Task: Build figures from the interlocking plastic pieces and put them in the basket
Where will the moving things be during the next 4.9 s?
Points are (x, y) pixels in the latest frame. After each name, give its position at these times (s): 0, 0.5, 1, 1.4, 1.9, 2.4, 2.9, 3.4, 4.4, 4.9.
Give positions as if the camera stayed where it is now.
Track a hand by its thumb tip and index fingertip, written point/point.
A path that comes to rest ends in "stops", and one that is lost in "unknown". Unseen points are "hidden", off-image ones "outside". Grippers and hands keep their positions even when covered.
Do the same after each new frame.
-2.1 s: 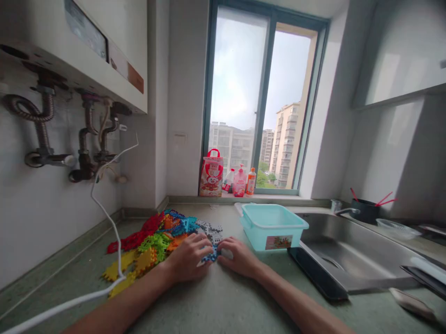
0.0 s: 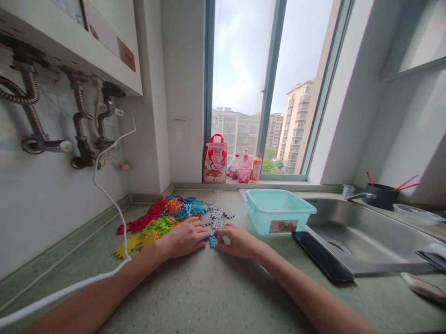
blue interlocking piece: (212, 241) (214, 245) (219, 245) (219, 240) (219, 243) (217, 243) (217, 243) (217, 243) (215, 249) (210, 250)
left hand: (206, 244)/(213, 238) (206, 245)/(212, 243) (200, 246)/(209, 244) (195, 245)/(209, 242) (195, 243)/(204, 241) (189, 240)/(201, 240) (216, 252)/(217, 225) (211, 255)/(215, 242) (212, 259)/(221, 244) (210, 258)/(210, 253)
right hand: (217, 247)/(219, 246) (222, 251)/(218, 250) (223, 252)/(216, 243) (223, 248)/(219, 242) (222, 249)/(218, 245) (225, 232)/(222, 226) (229, 229)/(226, 216) (230, 232)/(228, 222) (232, 234)/(228, 227) (225, 228)/(229, 223)

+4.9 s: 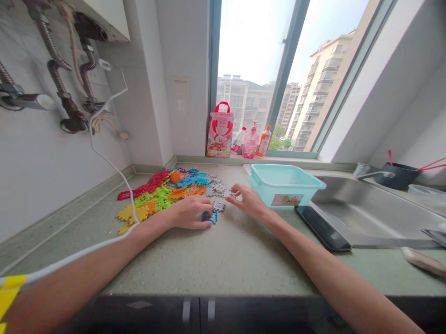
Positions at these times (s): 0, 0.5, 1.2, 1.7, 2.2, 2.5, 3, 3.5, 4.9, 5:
blue interlocking piece: (210, 217) (209, 215) (208, 212) (209, 208) (206, 202) (201, 200) (193, 197) hidden hidden hidden
small stack of grey interlocking pieces: hidden hidden (226, 202) (223, 205) (222, 204) (223, 206) (222, 210) (225, 201) (225, 202) (228, 192)
right hand: (226, 198)/(231, 194) (224, 194)/(229, 191) (222, 208)/(222, 201) (223, 211)/(221, 202) (224, 210)/(219, 202) (225, 212)/(219, 203) (226, 214)/(218, 207) (227, 207)/(222, 199) (226, 207)/(223, 199) (229, 199)/(226, 191)

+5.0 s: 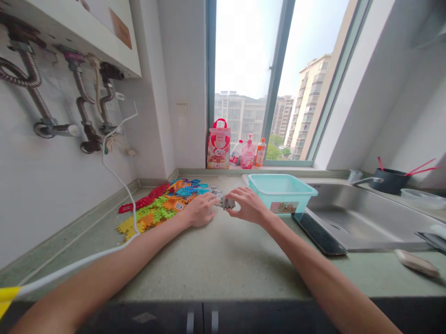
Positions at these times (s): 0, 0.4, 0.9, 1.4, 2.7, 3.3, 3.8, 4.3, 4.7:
small stack of grey interlocking pieces: (228, 202) (262, 175) (275, 186) hidden hidden hidden hidden hidden hidden
stack of grey window-pattern pieces: hidden hidden hidden hidden hidden hidden (215, 216) (211, 231) (211, 231)
left hand: (216, 213)/(220, 204) (231, 196)/(224, 188) (231, 198)/(223, 193) (232, 199)/(225, 191) (222, 191)/(222, 186) (228, 204)/(229, 197) (219, 223)/(219, 204) (219, 226)/(223, 213) (204, 213)/(211, 214)
right hand: (229, 209)/(226, 202) (259, 179)/(260, 173) (266, 188)/(270, 189) (255, 184)/(255, 182) (228, 216)/(230, 195) (224, 198)/(228, 192) (218, 218)/(220, 208) (228, 209)/(225, 206) (238, 212)/(231, 210)

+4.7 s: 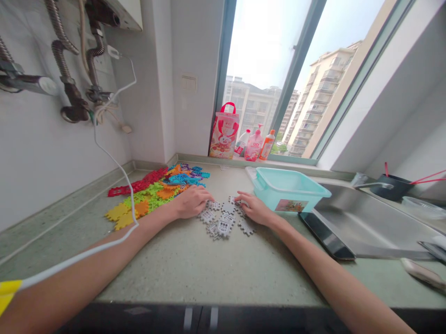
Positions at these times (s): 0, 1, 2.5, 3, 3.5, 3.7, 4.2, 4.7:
bunch of grey interlocking pieces: (215, 206) (207, 200) (226, 207) stops
left hand: (206, 203)/(214, 205) (208, 203)/(206, 197) (227, 211)/(230, 200) (225, 211)/(224, 202) (227, 216)/(226, 194) (227, 215)/(226, 194) (219, 195)/(224, 193) (219, 195)/(222, 193)
right hand: (242, 204)/(234, 201) (246, 205)/(241, 203) (247, 217)/(236, 214) (245, 213)/(239, 210) (234, 207)/(230, 200) (230, 211)/(226, 206) (231, 215)/(225, 197) (230, 214)/(224, 200)

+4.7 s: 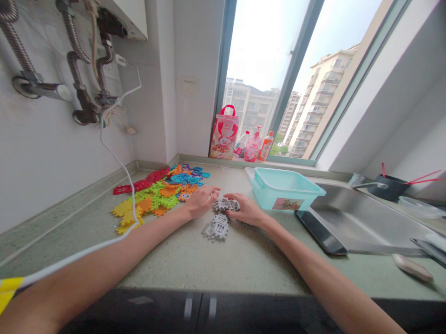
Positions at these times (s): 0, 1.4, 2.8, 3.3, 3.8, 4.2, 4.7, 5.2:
bunch of grey interlocking pieces: (225, 205) (274, 176) hidden hidden hidden hidden hidden hidden
stack of grey window-pattern pieces: (217, 228) (217, 228) (217, 228) (218, 227) (217, 225) (218, 224) (218, 226) (214, 220)
pair of grey interlocking pieces: (245, 220) (245, 220) (245, 220) (242, 214) (240, 206) (239, 206) (234, 217) (234, 215)
left hand: (218, 194)/(221, 193) (213, 198)/(220, 194) (218, 235)/(221, 220) (215, 243)/(219, 222) (210, 243)/(214, 223) (209, 241)/(214, 222) (207, 234)/(220, 222) (205, 229)/(214, 218)
right hand: (228, 213)/(223, 199) (276, 180)/(276, 171) (244, 208)/(244, 207) (243, 225)/(242, 215) (241, 211)/(237, 204) (240, 212)/(235, 203) (237, 229)/(226, 218) (235, 225)/(230, 216)

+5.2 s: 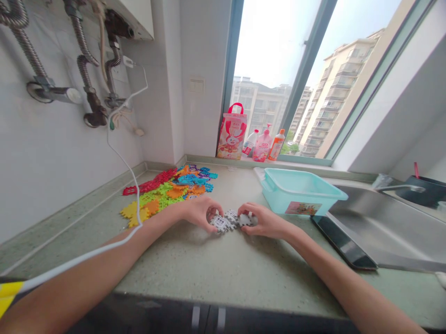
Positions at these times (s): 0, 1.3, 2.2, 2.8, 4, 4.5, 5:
stack of grey window-pattern pieces: (222, 223) (231, 212) (236, 217) (241, 223) (295, 184) (295, 186) hidden
flat grey interlocking piece: hidden hidden hidden hidden (247, 232) (238, 229) (235, 224)
left hand: (213, 232)/(222, 221) (229, 216)/(228, 204) (232, 229)/(235, 203) (232, 220)/(232, 200) (243, 257)/(253, 237) (239, 244)/(241, 222) (236, 231)/(230, 222)
right hand: (245, 229)/(239, 218) (241, 220)/(235, 199) (238, 229)/(232, 205) (241, 231)/(230, 217) (288, 182)/(285, 178) (285, 184)/(285, 186) (284, 179)/(284, 175)

